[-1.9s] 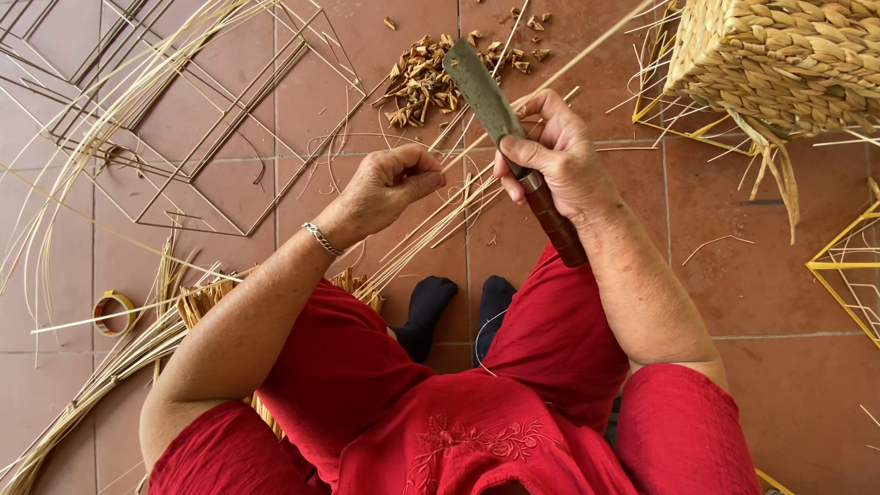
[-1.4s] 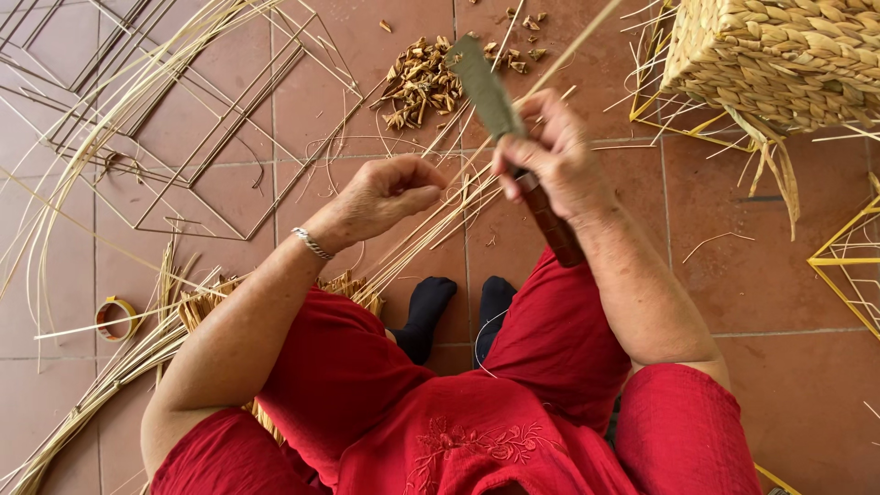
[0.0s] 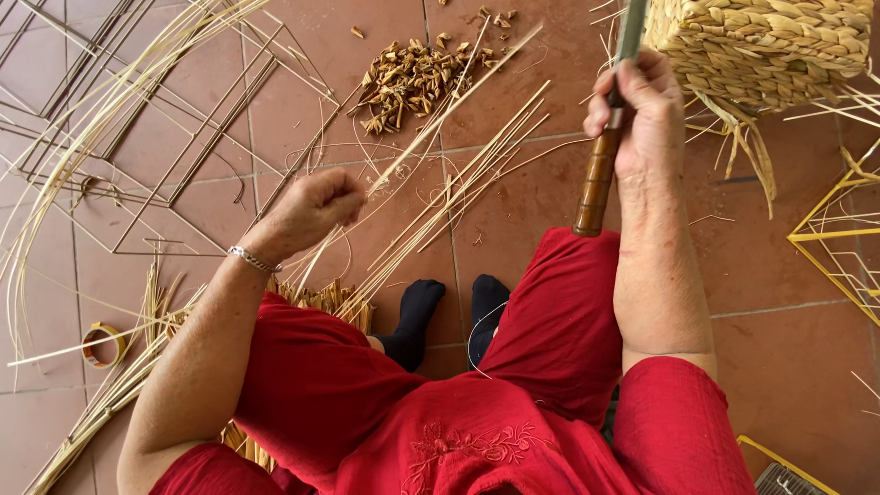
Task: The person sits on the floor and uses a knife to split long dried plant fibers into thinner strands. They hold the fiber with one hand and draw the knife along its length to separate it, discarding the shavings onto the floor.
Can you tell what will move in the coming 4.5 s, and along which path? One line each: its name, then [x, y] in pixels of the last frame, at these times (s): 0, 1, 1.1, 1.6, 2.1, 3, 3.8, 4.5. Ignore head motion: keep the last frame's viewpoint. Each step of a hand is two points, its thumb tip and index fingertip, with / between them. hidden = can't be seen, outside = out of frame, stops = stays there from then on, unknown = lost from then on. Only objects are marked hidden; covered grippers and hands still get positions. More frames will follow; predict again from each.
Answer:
knife with wooden handle: [615, 110] [517, 136] [497, 146] [525, 166] [499, 174] [494, 145] stops
long pale fiber strip: [374, 188] [334, 173] [276, 159] [357, 66] [445, 121] [389, 180] [378, 200] [380, 190]
left hand: [363, 198]/[363, 202] [381, 163]/[402, 136] [351, 145]/[380, 122] [371, 115]/[375, 80] [429, 141]/[437, 131] [377, 200]/[375, 195] [355, 219]/[363, 202] [368, 208]/[363, 203]
right hand: [619, 62]/[620, 58] [521, 109]/[502, 89] [501, 124]/[480, 104] [519, 149]/[488, 121] [495, 160]/[470, 115] [488, 127]/[486, 107] [473, 130]/[476, 113] [484, 129]/[484, 109]

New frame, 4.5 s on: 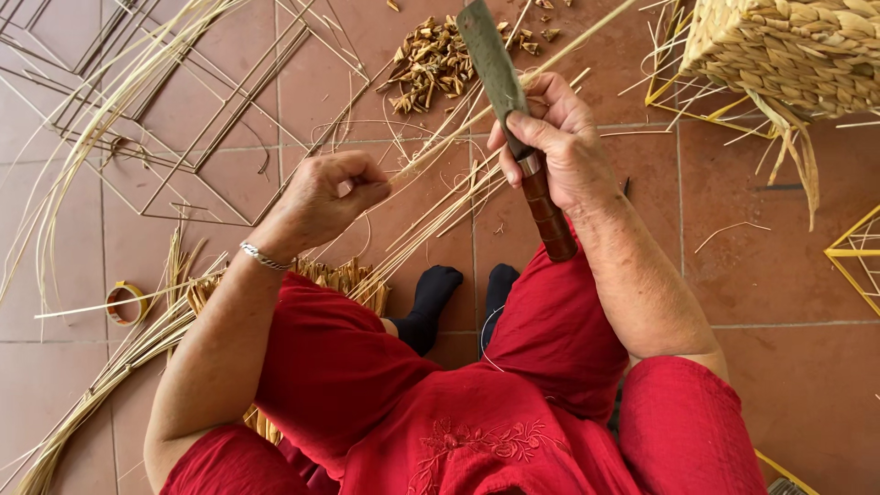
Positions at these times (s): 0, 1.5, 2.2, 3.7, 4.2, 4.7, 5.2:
knife with wooden handle: [518, 133] [560, 112] [499, 145] [541, 132] [634, 107] [560, 123] [486, 162]
long pale fiber strip: [401, 173] [387, 173] [444, 154] [437, 163] [394, 170] [396, 130] [445, 132]
left hand: [388, 191]/[382, 186] [361, 193]/[364, 188] [429, 176]/[433, 166] [426, 178]/[424, 178] [382, 178]/[382, 182] [395, 136]/[394, 130] [439, 144]/[441, 135]
right hand: [516, 114]/[518, 92] [560, 91]/[565, 75] [498, 132]/[500, 112] [537, 116]/[540, 95] [649, 64]/[656, 47] [557, 99]/[551, 46] [482, 146]/[474, 113]

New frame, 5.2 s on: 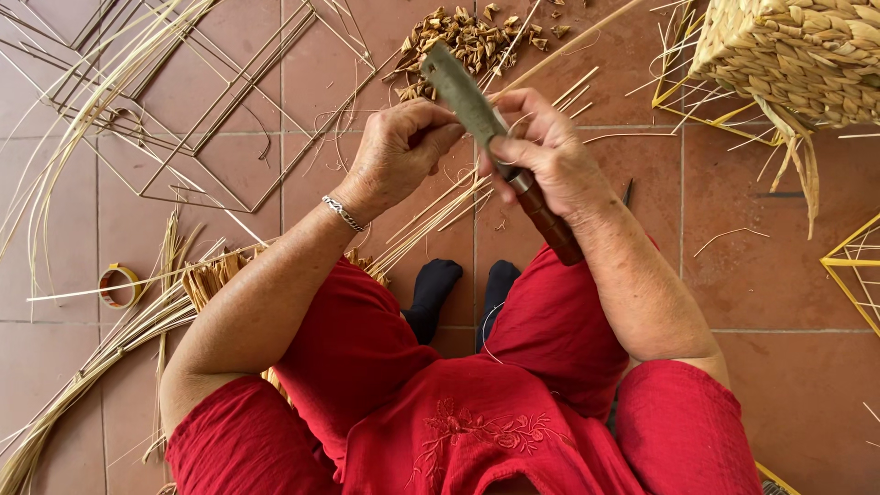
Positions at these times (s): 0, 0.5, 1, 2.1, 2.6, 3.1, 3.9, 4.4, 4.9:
knife with wooden handle: [503, 154] [503, 160] [513, 154] [579, 123] [533, 144] [595, 120] [508, 162] [591, 115] [514, 158]
long pale fiber strip: [463, 121] [465, 136] [470, 141] [443, 149] [476, 139] [446, 156] [454, 139] [443, 133] [466, 143]
left hand: [456, 133]/[459, 124] [453, 144]/[461, 142] [458, 151]/[464, 162] [420, 172]/[431, 163] [470, 153]/[468, 156] [430, 171]/[430, 174] [441, 148]/[442, 160] [431, 148]/[432, 146] [457, 154]/[458, 156]
right hand: [500, 137]/[494, 104] [499, 144]/[492, 113] [511, 135]/[511, 122] [572, 105]/[582, 91] [529, 127]/[532, 112] [609, 96]/[616, 91] [503, 141]/[493, 114] [591, 92]/[581, 61] [508, 140]/[503, 121]

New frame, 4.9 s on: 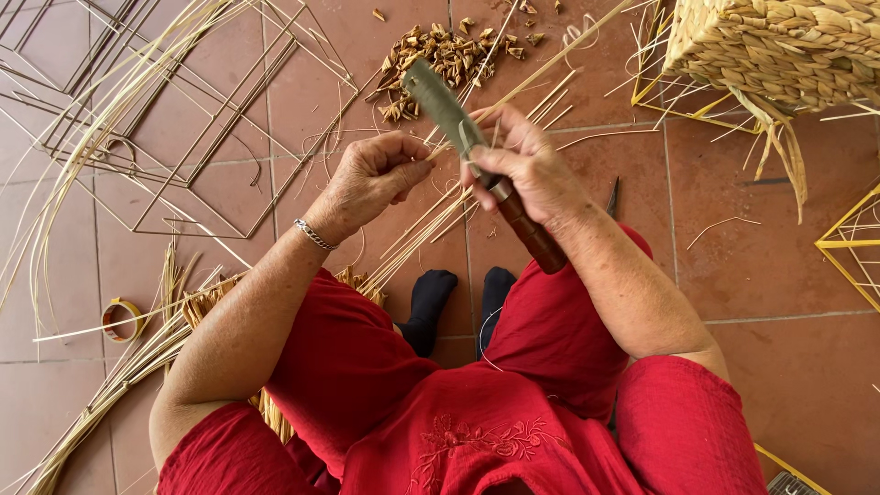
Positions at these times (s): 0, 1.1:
knife with wooden handle: [484, 165] [624, 102]
long pale fiber strip: [436, 154] [372, 146]
left hand: [429, 166]/[431, 167] [365, 154]/[374, 152]
right hand: [475, 148]/[470, 131] [636, 57]/[628, 45]

